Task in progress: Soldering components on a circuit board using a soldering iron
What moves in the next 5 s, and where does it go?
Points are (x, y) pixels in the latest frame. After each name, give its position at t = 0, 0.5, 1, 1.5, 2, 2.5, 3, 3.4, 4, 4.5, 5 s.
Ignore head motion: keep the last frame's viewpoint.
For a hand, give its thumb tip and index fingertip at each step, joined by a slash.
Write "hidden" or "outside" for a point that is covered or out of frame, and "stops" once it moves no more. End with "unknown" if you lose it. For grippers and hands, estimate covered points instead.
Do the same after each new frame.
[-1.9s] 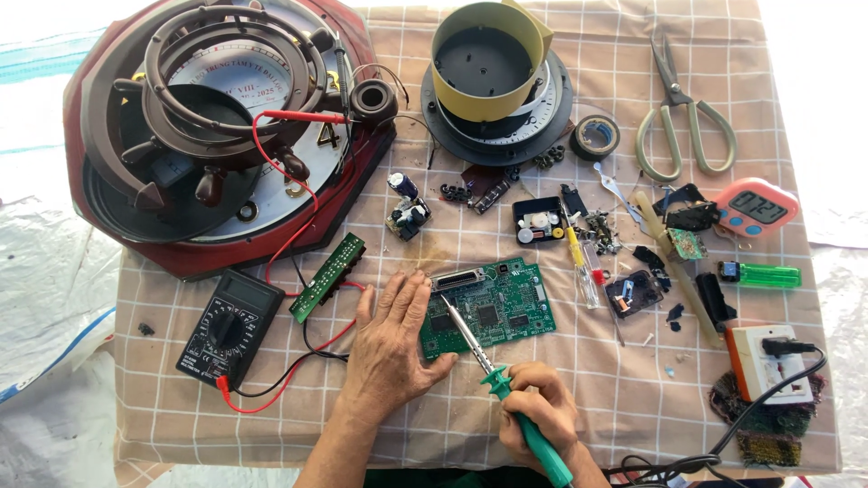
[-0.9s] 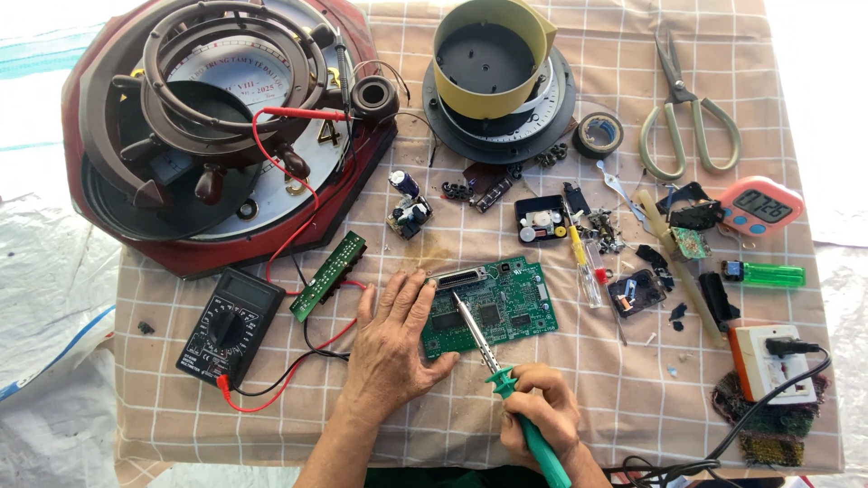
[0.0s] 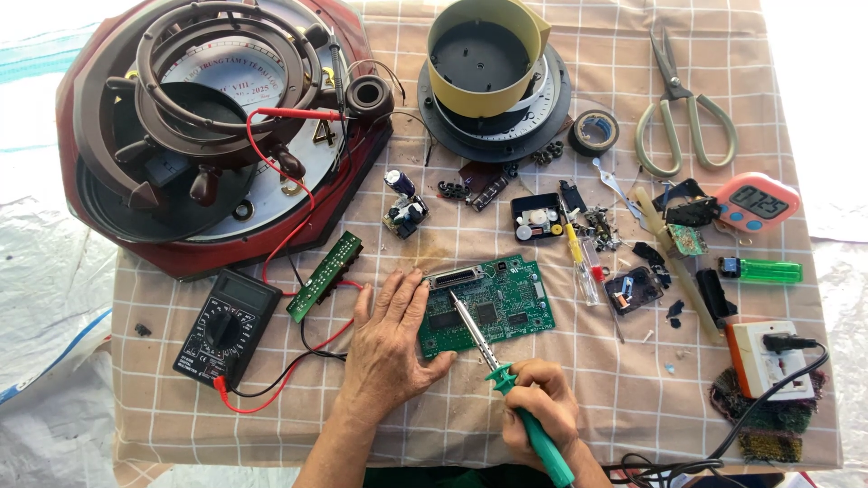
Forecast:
green-handled soldering iron: (506, 382) (520, 381) (521, 379) (528, 380) (525, 380) (528, 380) (531, 379) (527, 381) (537, 380) stops
left hand: (451, 353)/(426, 284) (450, 353)/(425, 285) (453, 348)/(426, 284) (439, 325)/(409, 282) stops
right hand: (513, 398)/(507, 403) (526, 403)/(521, 401) (528, 405)/(524, 401) (536, 401)/(532, 400) (534, 402)/(529, 399) (535, 403)/(530, 400) (539, 401)/(535, 399) (532, 404)/(529, 401) (545, 402)/(541, 400) stops

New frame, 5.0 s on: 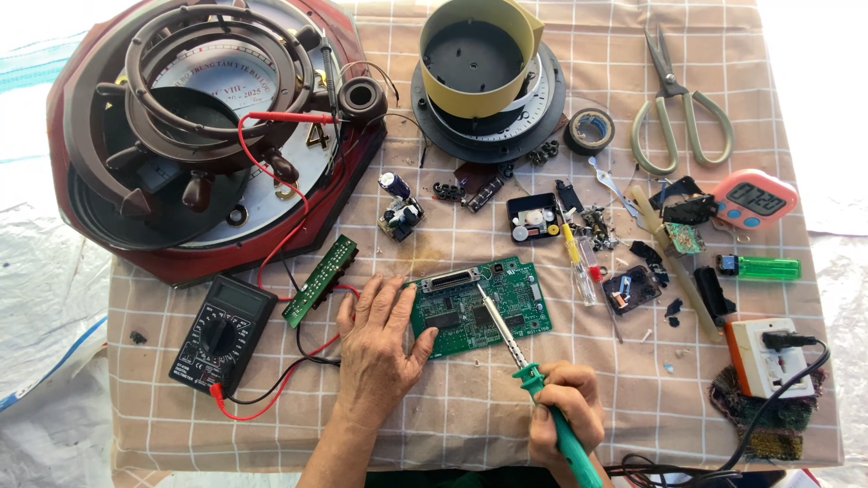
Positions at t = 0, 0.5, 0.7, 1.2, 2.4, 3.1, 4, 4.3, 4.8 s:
green-handled soldering iron: (533, 382) (537, 382) (537, 382) (537, 382) (544, 375) (551, 376) (550, 381) (555, 387) (551, 379)
right hand: (542, 404)/(538, 402) (545, 403)/(540, 403) (543, 406)/(540, 403) (544, 406)/(540, 401) (552, 393)/(547, 394) (558, 396)/(556, 396) (552, 402)/(552, 401) (562, 404)/(557, 404) (557, 388)/(554, 399)

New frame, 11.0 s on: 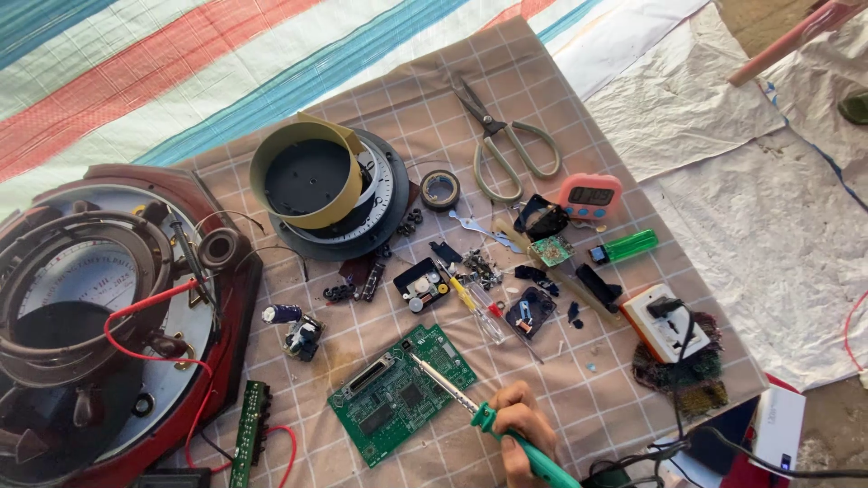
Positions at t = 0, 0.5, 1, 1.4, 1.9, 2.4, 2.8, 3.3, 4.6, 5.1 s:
green-handled soldering iron: (488, 420) (479, 434) (487, 434) (508, 430) (554, 430) (575, 443) (555, 424) (533, 433) (568, 466) (572, 452)
large green circuit board: (403, 393) (403, 393) (403, 393) (406, 393) (409, 395) (419, 404) stops
right hand: (505, 437)/(496, 434) (495, 454)/(487, 452) (492, 457)/(491, 457) (517, 476)/(517, 453) (565, 444)/(566, 443) (594, 453)/(590, 453) (570, 435)/(568, 434) (544, 441)/(538, 445) (579, 478)/(578, 483) (557, 460)/(556, 432)

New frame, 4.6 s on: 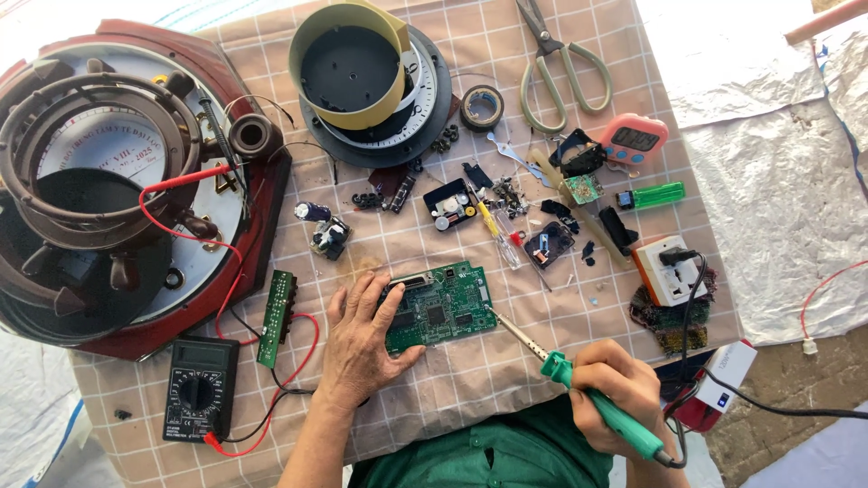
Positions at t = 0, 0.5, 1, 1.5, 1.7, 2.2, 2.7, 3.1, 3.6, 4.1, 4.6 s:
green-handled soldering iron: (566, 373) (570, 363) (581, 366) (581, 341) (583, 311) (580, 306) (554, 295) (547, 289) (546, 293) (539, 305) (515, 310)
right hand: (573, 382)/(572, 386) (556, 368)/(558, 346) (567, 371)/(572, 360) (581, 341)/(587, 334) (584, 301)/(583, 307) (584, 292)/(586, 299) (556, 296)/(561, 285) (550, 295)/(551, 278) (560, 297)/(551, 288) (541, 307)/(542, 304) (521, 317)/(526, 314)

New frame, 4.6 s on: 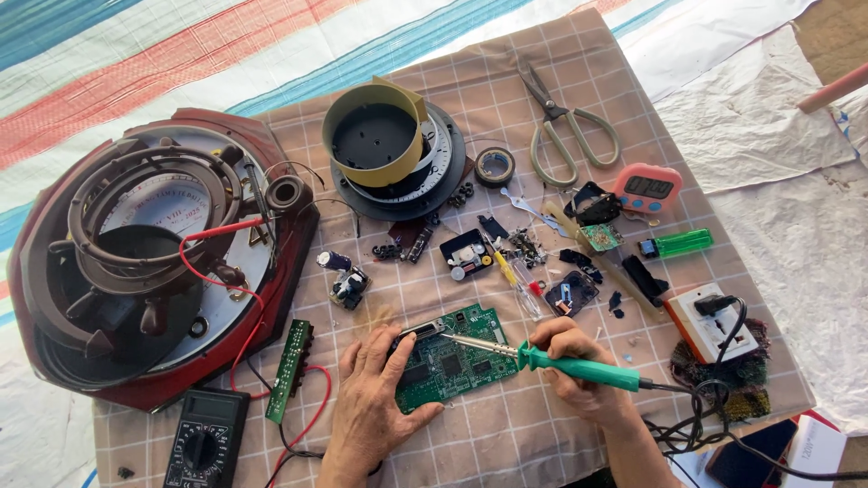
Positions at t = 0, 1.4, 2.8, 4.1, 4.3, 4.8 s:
left hand: (441, 404)/(413, 339) (425, 388)/(375, 326) (391, 363)/(379, 338) stops
right hand: (545, 368)/(549, 361) (576, 367)/(557, 354) (598, 363)/(590, 364) (572, 358)/(580, 312) (574, 370)/(576, 347) (582, 362)/(582, 342)

